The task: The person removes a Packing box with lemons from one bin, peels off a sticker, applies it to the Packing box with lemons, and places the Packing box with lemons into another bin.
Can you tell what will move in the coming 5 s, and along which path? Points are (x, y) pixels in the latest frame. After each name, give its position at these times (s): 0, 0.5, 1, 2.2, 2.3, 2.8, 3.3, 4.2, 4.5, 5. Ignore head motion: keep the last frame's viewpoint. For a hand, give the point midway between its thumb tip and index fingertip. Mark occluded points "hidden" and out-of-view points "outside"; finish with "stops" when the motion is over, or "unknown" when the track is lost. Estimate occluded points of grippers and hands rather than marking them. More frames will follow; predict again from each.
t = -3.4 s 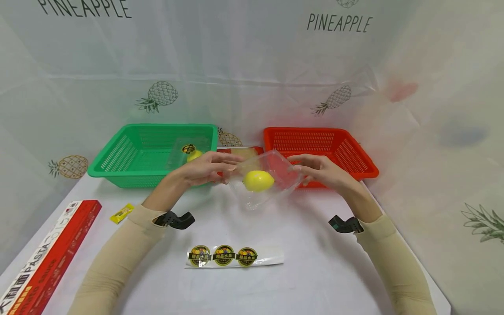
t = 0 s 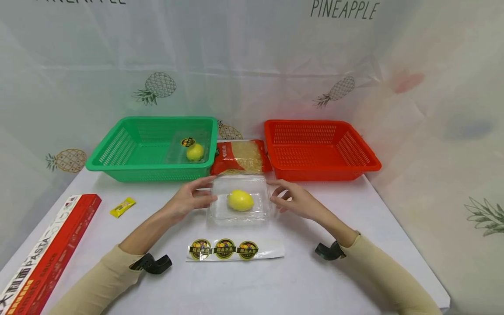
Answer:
round black and gold sticker: (247, 250) (247, 250) (247, 250) (247, 250) (246, 252) (245, 251) (246, 250) (248, 218) (246, 203) (240, 191)
left hand: (214, 188) (214, 189) (213, 190) (214, 189) (214, 189) (214, 189) (213, 189) (216, 189) (218, 188) (230, 189)
right hand: (270, 195) (270, 230) (264, 247) (257, 256) (256, 255) (253, 259) (256, 256) (257, 225) (254, 209) (248, 196)

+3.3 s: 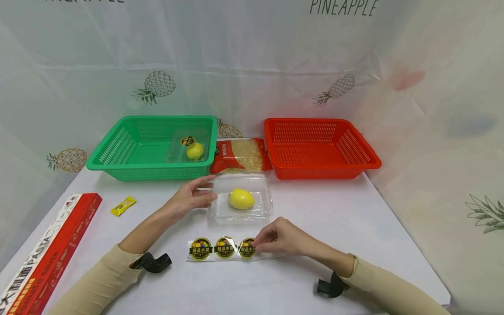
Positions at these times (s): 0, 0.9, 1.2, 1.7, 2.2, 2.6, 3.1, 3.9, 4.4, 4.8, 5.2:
round black and gold sticker: (247, 248) (249, 216) (246, 201) (240, 189) (239, 188) (241, 189) stops
left hand: (214, 187) (216, 187) (219, 186) (230, 187) (232, 187) (232, 188) (233, 190) (233, 190) (234, 192) (234, 192) (232, 187)
right hand: (257, 254) (258, 223) (255, 207) (248, 194) (247, 191) (249, 189) (249, 190) (247, 190) (247, 191) (247, 191) (253, 190)

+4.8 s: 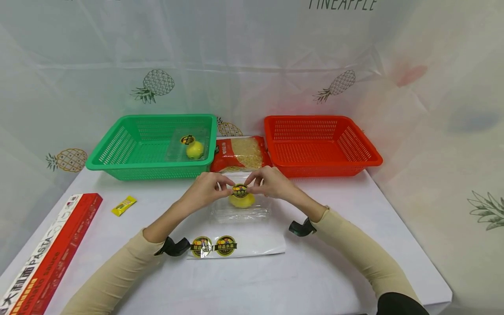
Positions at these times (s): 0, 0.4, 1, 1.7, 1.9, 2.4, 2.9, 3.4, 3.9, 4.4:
clear plastic box with a lemon: (241, 198) (241, 198) (243, 197) (243, 197) (242, 196) (246, 184) (238, 165) (217, 151) (189, 140) (163, 137)
round black and gold sticker: (240, 191) (240, 191) (243, 190) (241, 190) (243, 188) (243, 176) (235, 158) (215, 144) (186, 133) (159, 127)
left hand: (234, 191) (232, 186) (239, 180) (233, 183) (232, 183) (227, 175) (218, 157) (196, 143) (165, 133) (136, 127)
right hand: (247, 190) (253, 189) (267, 194) (270, 213) (267, 207) (267, 186) (261, 160) (240, 145) (209, 136) (179, 134)

